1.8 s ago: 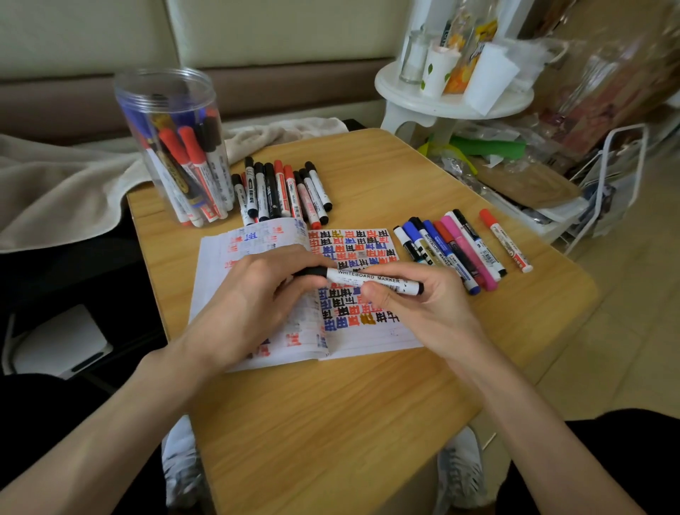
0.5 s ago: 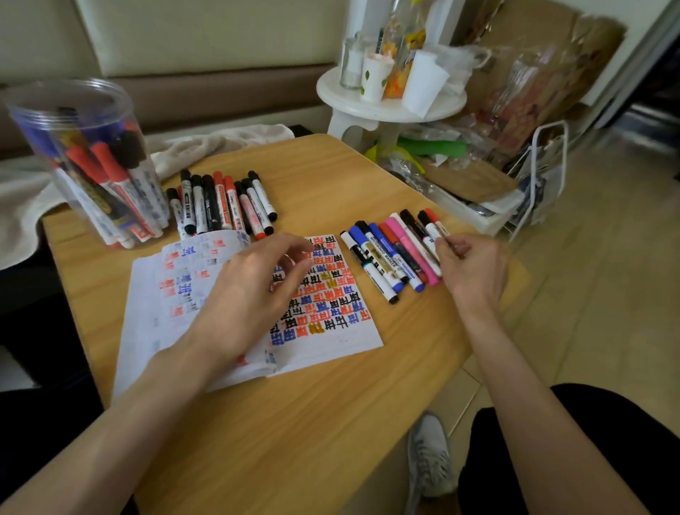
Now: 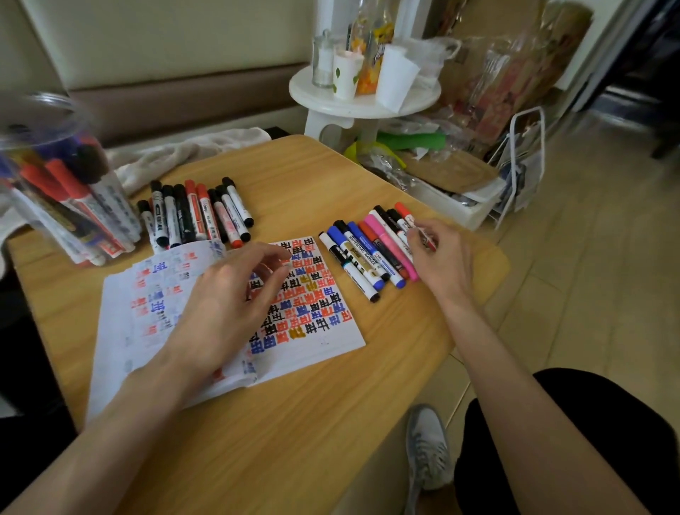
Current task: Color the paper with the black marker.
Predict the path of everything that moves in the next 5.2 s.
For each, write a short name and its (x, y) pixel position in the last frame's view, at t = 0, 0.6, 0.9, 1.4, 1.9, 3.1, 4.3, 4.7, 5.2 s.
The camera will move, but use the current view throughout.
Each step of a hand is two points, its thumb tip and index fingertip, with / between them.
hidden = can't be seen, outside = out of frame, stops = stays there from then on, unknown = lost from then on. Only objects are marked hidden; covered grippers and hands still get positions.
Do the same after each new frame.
black-capped white marker: (238, 202) (238, 202) (238, 202) (238, 202) (234, 198) (305, 269) (305, 294) (304, 303) (299, 307)
black marker cap: (227, 183) (227, 183) (227, 183) (227, 183) (222, 182) (258, 289) (217, 315) stops
left hand: (288, 272)/(291, 255) (277, 271)/(282, 254) (258, 269)/(262, 253) (199, 281)/(202, 261) (185, 271)/(186, 255) (277, 294)/(278, 276) (228, 327)/(235, 312) stops
right hand: (410, 230)/(416, 222) (390, 229)/(401, 219) (335, 225)/(344, 215) (235, 216)/(245, 203) (237, 207)/(244, 215) (285, 270)/(285, 274) (276, 311)/(276, 314) (271, 323)/(272, 321) (267, 327)/(268, 327)

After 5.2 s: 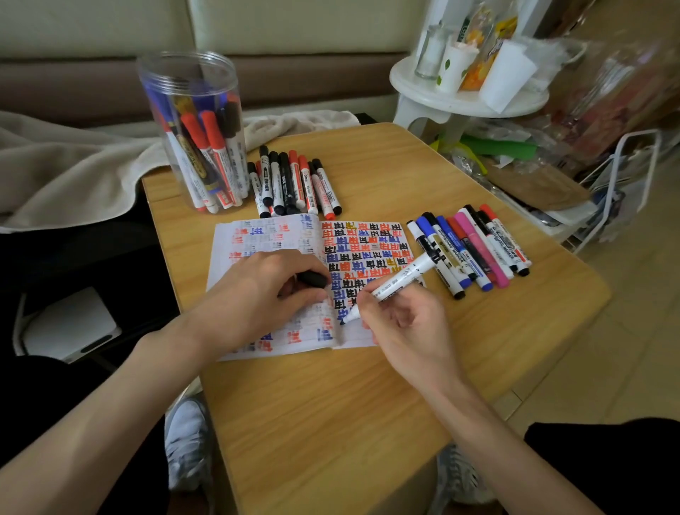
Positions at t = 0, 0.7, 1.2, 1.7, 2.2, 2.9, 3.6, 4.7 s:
black-capped white marker: (391, 287) (390, 289) (389, 291) (395, 288) (391, 290) (398, 286) (401, 283) (376, 267)
black marker cap: (311, 278) (312, 279) (311, 278) (311, 279) (311, 278) (312, 279) (316, 275) (321, 255)
left hand: (325, 293)/(330, 278) (326, 293)/(331, 277) (324, 293)/(330, 278) (326, 292)/(330, 278) (325, 293)/(331, 279) (324, 292)/(331, 277) (330, 287)/(337, 274) (331, 257)/(335, 250)
right hand: (360, 298)/(362, 298) (357, 304)/(358, 302) (357, 306)/(358, 304) (361, 301)/(363, 297) (356, 305)/(357, 303) (364, 300)/(366, 301) (368, 295)/(369, 289) (382, 278)/(378, 257)

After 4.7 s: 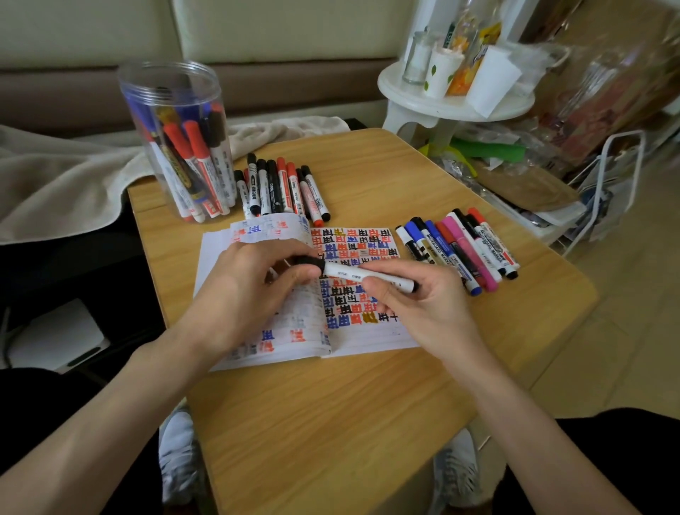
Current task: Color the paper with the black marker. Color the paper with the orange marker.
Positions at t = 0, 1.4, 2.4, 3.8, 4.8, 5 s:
black-capped white marker: (361, 276) (463, 236) (461, 247) stops
orange-capped white marker: (295, 192) (295, 192) (295, 192) (383, 241) (386, 258) (387, 263)
black marker cap: (307, 264) (441, 222) stops
orange marker cap: (291, 170) (291, 170) (291, 170) (336, 255) (349, 275) (344, 278)
left hand: (317, 266)/(322, 258) (356, 260)/(357, 231) (287, 246)/(299, 241) (356, 257)/(349, 244) (368, 284)/(357, 270) (370, 290)/(356, 268)
right hand: (369, 285)/(365, 265) (457, 241)/(468, 242) (314, 213)/(325, 205) (386, 233)/(378, 244) (377, 259)/(366, 264) (374, 255)/(365, 262)

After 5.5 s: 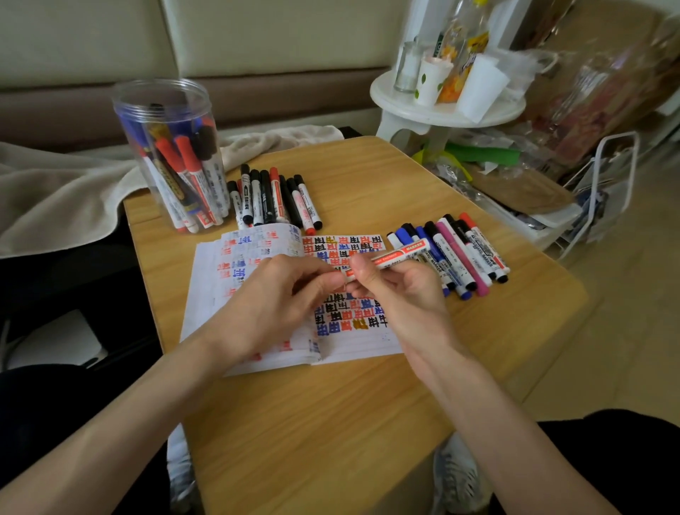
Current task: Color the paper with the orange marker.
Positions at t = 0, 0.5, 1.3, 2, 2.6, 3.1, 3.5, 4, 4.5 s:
orange-capped white marker: (380, 262) (377, 266) (462, 249) (382, 298) (373, 304) stops
orange marker cap: (336, 279) (333, 283) (288, 251) (297, 293) stops
left hand: (346, 276)/(341, 296) (339, 287)/(339, 305) (291, 246)/(295, 274) (315, 296)/(313, 295) stops
right hand: (355, 261)/(349, 268) (354, 267)/(349, 270) (444, 240)/(431, 246) (354, 305)/(356, 306) (341, 312)/(343, 313) (343, 313)/(345, 315) (343, 315)/(345, 318) (342, 321)/(346, 323) (341, 315)/(343, 315)

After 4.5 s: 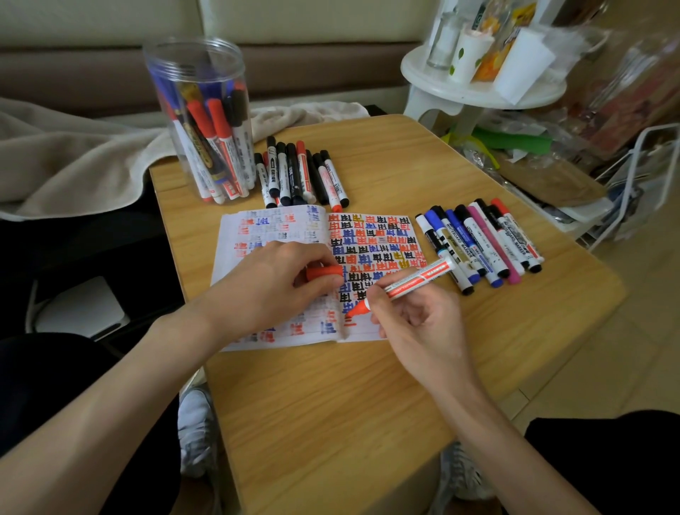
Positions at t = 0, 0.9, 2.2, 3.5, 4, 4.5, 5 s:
orange-capped white marker: (402, 287) (404, 287) (422, 272) (390, 269) (390, 268) (381, 263) (319, 170)
orange marker cap: (325, 273) (325, 273) (331, 266) (345, 267) (344, 262) (339, 255) (305, 133)
left hand: (343, 277)/(340, 273) (343, 278)/(339, 273) (337, 277)/(347, 259) (361, 270)/(365, 260) (350, 264)/(358, 255) (344, 255)/(353, 248) (317, 144)/(324, 139)
right hand: (370, 293)/(372, 294) (372, 295)/(374, 298) (395, 274)/(394, 270) (413, 274)/(407, 260) (406, 276)/(407, 260) (399, 271)/(398, 253) (343, 263)/(348, 228)

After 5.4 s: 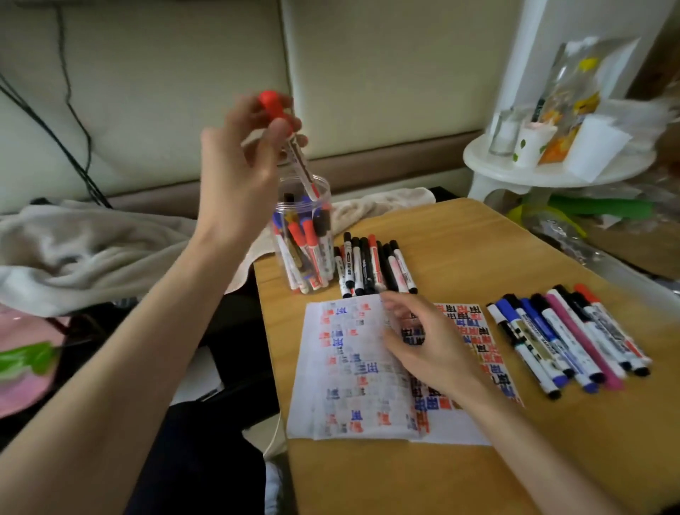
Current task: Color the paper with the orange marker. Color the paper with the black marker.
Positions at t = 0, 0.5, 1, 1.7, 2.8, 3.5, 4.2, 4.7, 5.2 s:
orange-capped white marker: (292, 149) (303, 185) (310, 209) (327, 222) stops
slim black-capped white marker: (404, 267) (404, 267) (404, 267) (404, 267) (453, 279) (484, 333) (584, 317) (510, 369) (501, 378)
orange marker cap: (273, 106) (295, 157) (308, 200) (325, 213) stops
small black marker cap: (394, 245) (394, 245) (394, 245) (394, 245) (417, 290) (430, 338) (391, 307) (400, 356) (400, 357)
left hand: (277, 125)/(285, 109) (303, 163)/(292, 140) (306, 180)/(305, 183) (396, 323)/(407, 299) (392, 321)/(391, 289) (442, 347)/(443, 335) (400, 314)/(406, 326) (421, 368)/(420, 358) (420, 372)/(418, 363)
right hand: (385, 330)/(381, 291) (378, 323)/(386, 276) (378, 320)/(386, 273) (399, 292)/(406, 268) (485, 264)/(488, 267) (470, 330)/(465, 331) (567, 315)/(550, 312) (491, 367)/(480, 379) (464, 391)/(461, 387)

